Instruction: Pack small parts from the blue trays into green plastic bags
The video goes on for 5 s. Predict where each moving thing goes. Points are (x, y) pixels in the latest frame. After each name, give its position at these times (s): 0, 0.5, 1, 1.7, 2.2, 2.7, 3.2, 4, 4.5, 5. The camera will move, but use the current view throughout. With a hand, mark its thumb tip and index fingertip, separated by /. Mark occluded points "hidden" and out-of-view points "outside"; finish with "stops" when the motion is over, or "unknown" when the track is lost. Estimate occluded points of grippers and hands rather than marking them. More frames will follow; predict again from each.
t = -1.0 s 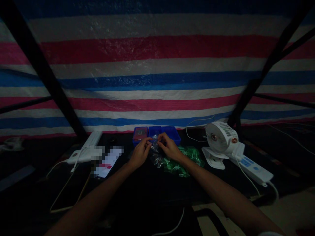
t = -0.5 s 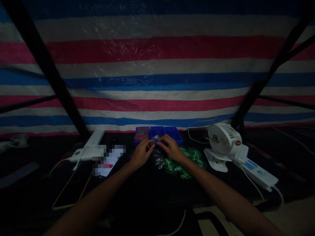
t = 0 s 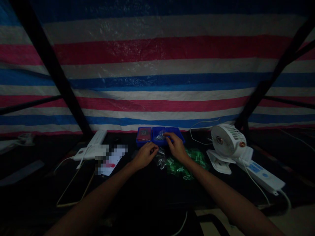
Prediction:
small clear plastic bag: hidden hidden (158, 148) (158, 144) (157, 141) (159, 146) stops
left hand: (158, 149)/(159, 150) (163, 160)/(163, 151) (158, 151)/(158, 153) (155, 145)/(156, 146) (154, 146)/(155, 139) (158, 148)/(158, 146) (158, 148)/(157, 147) stops
right hand: (167, 138)/(164, 135) (167, 138)/(163, 134) (160, 145)/(158, 147) (163, 143)/(162, 142) (161, 145)/(160, 142) (161, 144)/(161, 145) (160, 145)/(161, 146) stops

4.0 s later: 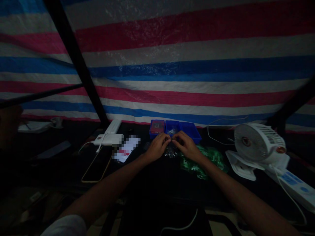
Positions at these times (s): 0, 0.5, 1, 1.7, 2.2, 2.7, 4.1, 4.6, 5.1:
small clear plastic bag: (171, 140) (172, 140) (172, 140) (172, 140) (172, 141) (172, 140) (170, 137) (175, 133) (172, 132)
right hand: (174, 141)/(174, 141) (174, 141)/(173, 140) (174, 140)/(174, 141) (174, 140)/(173, 140) (174, 140)/(175, 142) (174, 140)/(173, 141) (175, 139)/(173, 138) (180, 134)/(181, 133) (184, 131)/(183, 131)

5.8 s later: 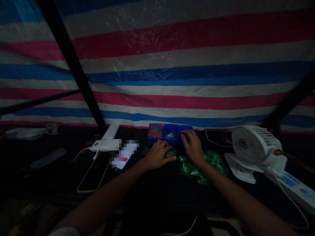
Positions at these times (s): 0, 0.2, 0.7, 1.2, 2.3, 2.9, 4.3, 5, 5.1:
left hand: (175, 160)/(175, 148) (173, 155)/(171, 151) (168, 145)/(170, 146) (169, 145)/(170, 146) (169, 147)/(170, 147) (170, 146)/(170, 146) (166, 144)/(168, 140) (167, 143)/(167, 143) (164, 142)/(164, 140)
right hand: (183, 135)/(179, 133) (182, 135)/(179, 134) (173, 144)/(173, 142) (174, 144)/(174, 144) (172, 146)/(171, 144) (174, 146)/(175, 147) (176, 145)/(171, 141) (176, 142)/(173, 144) (177, 141)/(173, 141)

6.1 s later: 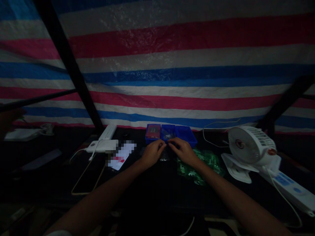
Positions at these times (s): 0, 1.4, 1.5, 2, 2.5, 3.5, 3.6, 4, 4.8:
small clear plastic bag: (167, 144) (168, 142) (168, 143) (167, 143) (168, 143) (166, 141) (166, 142) (168, 142) (169, 136)
right hand: (170, 145)/(167, 142) (171, 144)/(170, 141) (171, 144)/(171, 143) (171, 144)/(170, 139) (173, 143)/(172, 140) (172, 144)/(167, 143) (170, 145)/(167, 144) (170, 144)/(169, 141) (182, 136)/(177, 132)

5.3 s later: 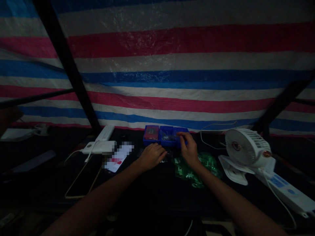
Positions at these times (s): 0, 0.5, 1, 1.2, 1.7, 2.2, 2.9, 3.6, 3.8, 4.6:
small clear plastic bag: hidden hidden hidden hidden (163, 152) (164, 144) (164, 146) (165, 146) (165, 147) (166, 142)
left hand: (166, 153)/(164, 154) (167, 155)/(164, 155) (168, 158)/(167, 153) (169, 160)/(167, 153) (166, 156)/(167, 149) (162, 146)/(165, 143) (164, 146)/(162, 143) (160, 146)/(163, 150) (160, 145)/(163, 150) (162, 145)/(161, 142)
right hand: (182, 136)/(177, 135) (180, 136)/(177, 133) (177, 138)/(175, 130) (176, 140)/(175, 129) (175, 140)/(173, 131) (167, 147)/(166, 148) (167, 148)/(167, 148) (170, 147)/(164, 147) (169, 148)/(164, 146) (170, 144)/(168, 142)

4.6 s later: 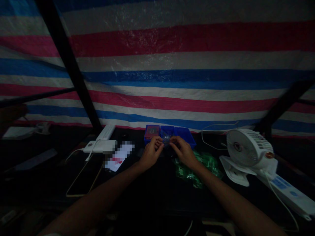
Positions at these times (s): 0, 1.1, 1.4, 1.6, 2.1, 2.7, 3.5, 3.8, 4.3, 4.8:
small clear plastic bag: (166, 142) (166, 142) (166, 142) (166, 142) (167, 143) (167, 146) (168, 147) (168, 147) (167, 140) (175, 138)
left hand: (163, 145)/(162, 141) (162, 144)/(163, 140) (160, 143)/(165, 142) (162, 144)/(166, 141) (163, 144)/(164, 146) (164, 143)/(165, 147) (166, 148)/(167, 148) (166, 147)/(166, 147) (163, 139)/(162, 149) (164, 144)/(160, 153)
right hand: (171, 144)/(169, 142) (171, 144)/(169, 144) (171, 145)/(168, 142) (171, 145)/(168, 142) (171, 143)/(170, 148) (172, 142)/(173, 148) (172, 143)/(170, 143) (172, 143)/(169, 143) (173, 142)/(172, 143) (182, 137)/(178, 136)

